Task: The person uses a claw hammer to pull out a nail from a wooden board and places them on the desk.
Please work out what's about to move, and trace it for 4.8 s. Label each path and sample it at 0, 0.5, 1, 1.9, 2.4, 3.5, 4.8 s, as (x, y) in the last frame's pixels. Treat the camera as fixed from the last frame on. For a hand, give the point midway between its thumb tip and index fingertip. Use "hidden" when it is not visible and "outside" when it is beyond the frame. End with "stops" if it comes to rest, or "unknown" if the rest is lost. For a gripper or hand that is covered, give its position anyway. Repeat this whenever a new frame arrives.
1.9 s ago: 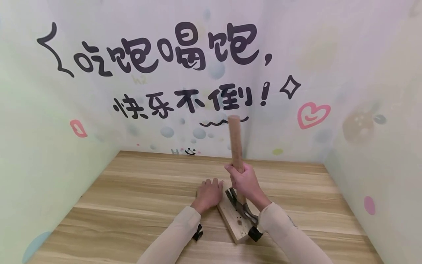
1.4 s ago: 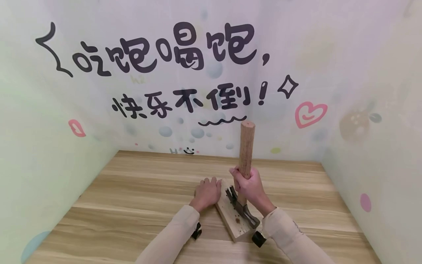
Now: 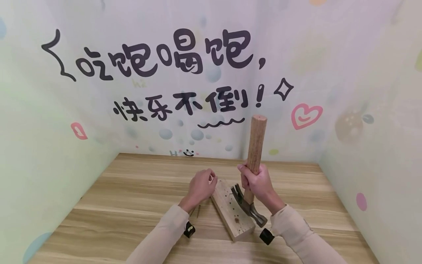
claw hammer with wooden handle: (252, 172) (253, 171) (254, 172) (253, 173) (251, 177) (249, 180) (252, 182)
small metal nail: (235, 190) (236, 190) (233, 192) (231, 193) (208, 190) hidden (190, 205)
left hand: (216, 178) (227, 187) (234, 197) (230, 195) (208, 193) (188, 207) (222, 181)
right hand: (240, 170) (241, 169) (241, 170) (240, 172) (238, 175) (236, 179) (239, 180)

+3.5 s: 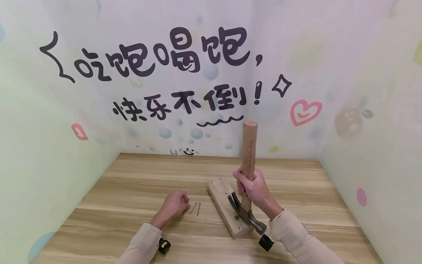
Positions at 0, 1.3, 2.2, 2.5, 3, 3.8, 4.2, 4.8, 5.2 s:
claw hammer with wooden handle: (248, 177) (251, 179) (270, 175) (278, 175) (281, 182) (281, 184) (277, 186) (271, 189) (269, 190)
left hand: (188, 205) (222, 179) stops
right hand: (235, 177) (237, 178) (264, 166) (273, 164) (273, 171) (273, 172) (270, 173) (263, 177) (261, 181)

